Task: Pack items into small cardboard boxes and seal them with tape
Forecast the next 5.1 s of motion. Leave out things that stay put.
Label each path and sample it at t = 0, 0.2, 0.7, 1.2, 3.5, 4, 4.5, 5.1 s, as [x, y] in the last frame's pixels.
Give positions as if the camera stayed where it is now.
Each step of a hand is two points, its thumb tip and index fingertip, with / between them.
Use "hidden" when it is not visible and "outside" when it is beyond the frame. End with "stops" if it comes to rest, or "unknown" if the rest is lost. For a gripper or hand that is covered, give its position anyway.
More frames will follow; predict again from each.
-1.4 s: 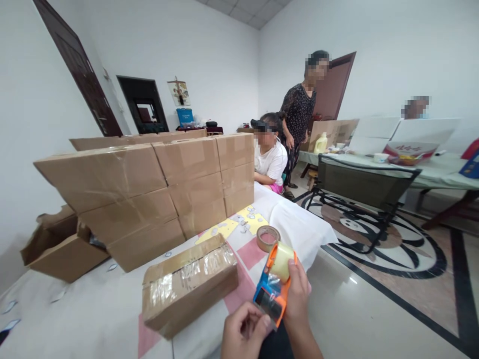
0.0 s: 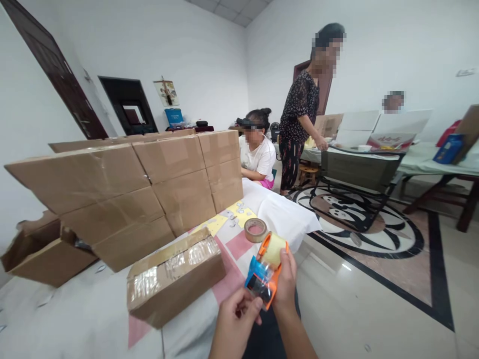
orange and blue tape dispenser: [266, 270] [265, 271] [264, 269] [263, 268] hidden [224, 206] [215, 215] [215, 215]
strip of clear tape: hidden hidden hidden hidden hidden [179, 299] [180, 295] [180, 289]
left hand: [259, 294]/[258, 310] [259, 296]/[259, 313] [257, 299]/[251, 324] [252, 296]/[243, 308] [208, 302]/[198, 313] [179, 294]/[180, 285] [175, 287]/[176, 284] [180, 290]/[181, 286]

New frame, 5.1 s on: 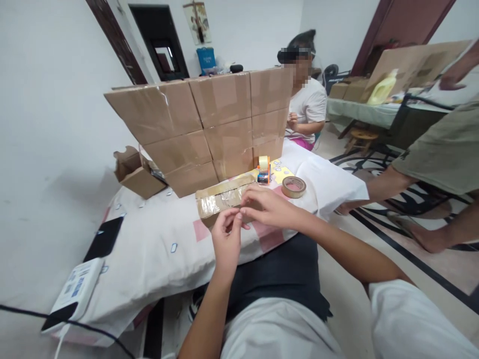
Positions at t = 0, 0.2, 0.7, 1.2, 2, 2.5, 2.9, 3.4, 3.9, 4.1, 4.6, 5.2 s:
left hand: [241, 213]/[240, 212] [236, 212]/[235, 211] [237, 209]/[229, 192] [241, 210]/[242, 191] [246, 209]/[242, 198] [244, 207]/[241, 197] [243, 207]/[242, 202] [247, 206]/[245, 196] [248, 208]/[245, 197] [248, 207]/[245, 197] [239, 209]/[234, 197] [238, 208]/[235, 199]
right hand: [243, 209]/[244, 211] [238, 216]/[239, 214] [240, 186]/[239, 189] [237, 189]/[238, 191] [237, 188]/[238, 191] [237, 180]/[236, 182] [236, 189]/[238, 192] [238, 190]/[240, 191] [259, 165]/[264, 165] [266, 168]/[269, 168] [249, 184]/[248, 186] [248, 201]/[248, 196]

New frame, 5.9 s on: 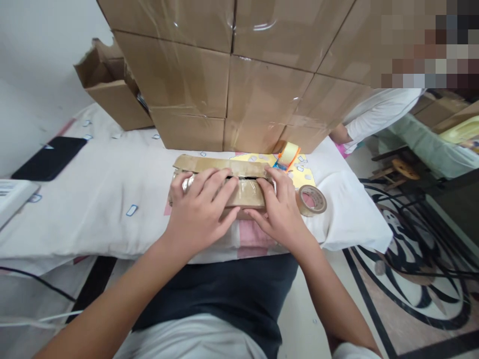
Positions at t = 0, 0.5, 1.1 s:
left hand: [236, 204]/[237, 181] [240, 205]/[243, 177] [241, 204]/[252, 189]

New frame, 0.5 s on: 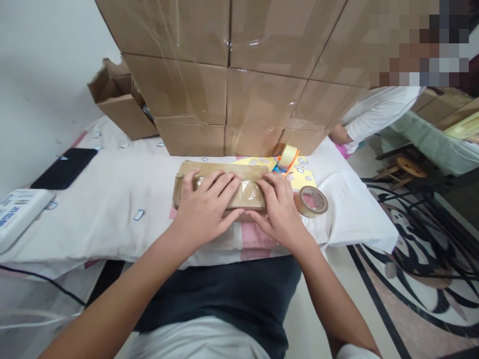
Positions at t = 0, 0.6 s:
left hand: [241, 206]/[243, 179] [242, 205]/[251, 191]

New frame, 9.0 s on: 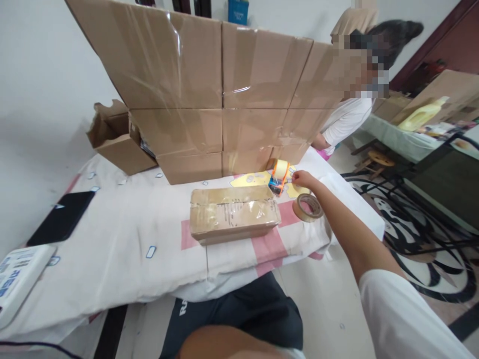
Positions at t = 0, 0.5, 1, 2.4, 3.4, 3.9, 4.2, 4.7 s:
small cardboard box with shiny tape: [234, 213] [234, 213] [217, 219] [201, 220] [261, 201] [355, 157] [330, 161] [329, 160]
small white label sticker: [290, 181] [286, 203] [253, 221] hidden hidden hidden hidden hidden
right hand: [287, 175]/[289, 174] [289, 203]/[290, 205] [258, 227]/[261, 227] [235, 241]/[238, 230] [287, 237]/[292, 225] [360, 181]/[365, 178] [337, 177]/[344, 174] [338, 179]/[343, 176]

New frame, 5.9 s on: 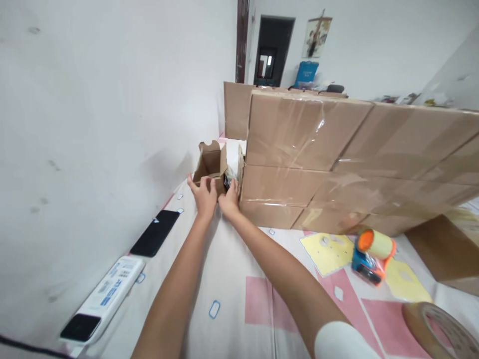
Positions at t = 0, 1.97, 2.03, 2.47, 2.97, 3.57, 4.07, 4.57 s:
cardboard box with notched flaps: [210, 170] outside outside outside outside hidden hidden outside
white packet with brown squares: [233, 168] outside outside outside outside outside outside hidden
left hand: [213, 180]/[211, 178] [308, 285]/[300, 278] [300, 290]/[296, 279] outside outside/[294, 340] outside outside outside/[276, 340]

